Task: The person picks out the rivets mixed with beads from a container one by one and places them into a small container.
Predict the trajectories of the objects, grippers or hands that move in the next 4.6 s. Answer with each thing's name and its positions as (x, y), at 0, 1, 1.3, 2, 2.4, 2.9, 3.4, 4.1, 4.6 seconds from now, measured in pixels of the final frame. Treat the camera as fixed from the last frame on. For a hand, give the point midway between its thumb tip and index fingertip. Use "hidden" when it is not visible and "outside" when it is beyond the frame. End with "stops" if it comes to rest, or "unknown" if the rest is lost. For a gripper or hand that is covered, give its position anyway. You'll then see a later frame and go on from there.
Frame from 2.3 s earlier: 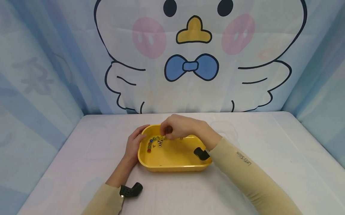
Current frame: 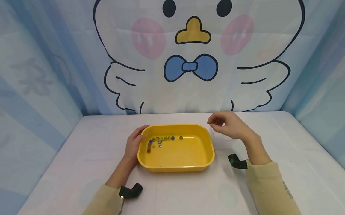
small metal rivet: (210, 124) (216, 127) (216, 126) hidden hidden hidden hidden hidden hidden
right hand: (211, 125) (217, 128) (217, 127) (212, 124) (205, 122) (194, 116) (179, 120) (166, 129) (164, 137)

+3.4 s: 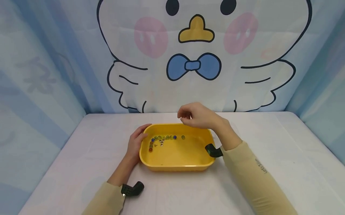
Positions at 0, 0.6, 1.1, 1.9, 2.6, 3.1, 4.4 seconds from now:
right hand: (182, 119) (168, 128) (166, 136) (165, 143) (163, 145) (162, 146) (165, 144)

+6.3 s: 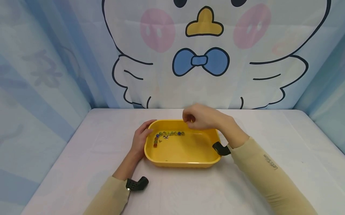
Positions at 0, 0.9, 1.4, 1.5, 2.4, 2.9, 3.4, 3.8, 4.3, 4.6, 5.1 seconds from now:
small metal rivet: (185, 122) (212, 119) (221, 120) (224, 121) (224, 135) stops
right hand: (188, 123) (215, 120) (224, 122) (226, 122) (229, 124) (227, 121) (224, 118) (219, 117) (212, 116) (206, 116) (195, 117)

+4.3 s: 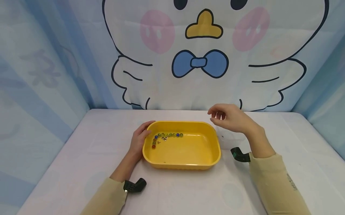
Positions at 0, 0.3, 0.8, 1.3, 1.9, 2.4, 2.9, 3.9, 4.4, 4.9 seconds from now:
right hand: (211, 118) (205, 118) (194, 119) (182, 124) (174, 132) (172, 137) (169, 140) (166, 140) (167, 142) (169, 142)

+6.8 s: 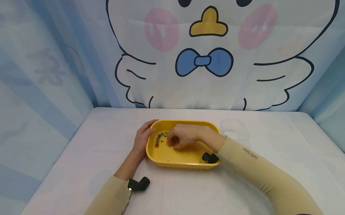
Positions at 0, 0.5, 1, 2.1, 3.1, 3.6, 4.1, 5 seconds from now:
small metal rivet: (172, 146) (173, 146) (173, 146) (170, 139) (183, 123) (202, 122) (217, 118) (232, 122)
right hand: (173, 146) (174, 146) (175, 146) (172, 139) (185, 124) (204, 123) (219, 120) (233, 123)

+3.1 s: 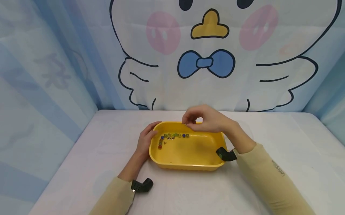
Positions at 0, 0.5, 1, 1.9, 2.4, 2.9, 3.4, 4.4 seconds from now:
small metal rivet: (185, 124) (205, 123) (220, 119) (235, 123) (238, 138) (238, 138) (238, 138) hidden
right hand: (187, 126) (206, 124) (222, 121) (236, 124) (236, 122) (231, 120) (223, 115) (196, 115)

